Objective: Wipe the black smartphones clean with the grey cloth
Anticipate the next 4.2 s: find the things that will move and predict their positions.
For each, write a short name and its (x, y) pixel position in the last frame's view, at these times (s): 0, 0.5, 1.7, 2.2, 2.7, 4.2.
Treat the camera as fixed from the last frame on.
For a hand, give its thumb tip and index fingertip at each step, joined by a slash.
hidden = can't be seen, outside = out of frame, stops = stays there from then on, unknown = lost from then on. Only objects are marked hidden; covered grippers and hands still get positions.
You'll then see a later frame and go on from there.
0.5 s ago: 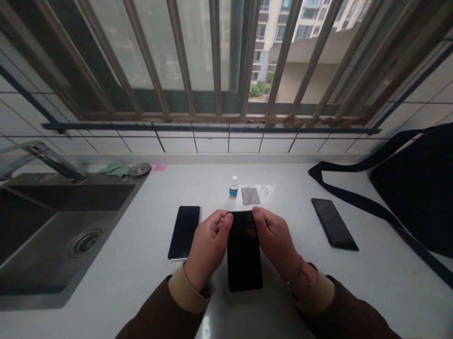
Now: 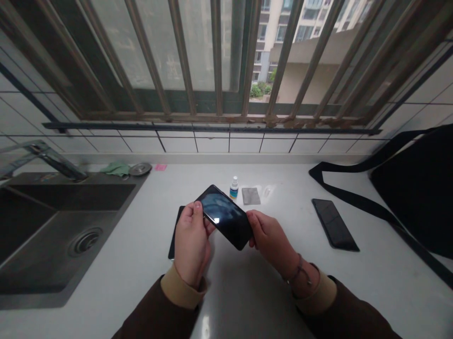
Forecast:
black smartphone with dark edges: (224, 218) (225, 218) (241, 238) (250, 242) stops
black smartphone with silver edges: (176, 233) (176, 233) (214, 227) (230, 246) (221, 235) (222, 207)
left hand: (201, 200)/(204, 206) (203, 199)/(203, 206) (226, 222)/(214, 205) (222, 209)/(228, 214) (207, 201)/(213, 214) (196, 200)/(206, 197)
right hand: (246, 213)/(242, 229) (230, 241)/(234, 231) (245, 220)/(249, 225) (241, 221)/(239, 230) (230, 239)/(229, 246) (239, 223)/(233, 225)

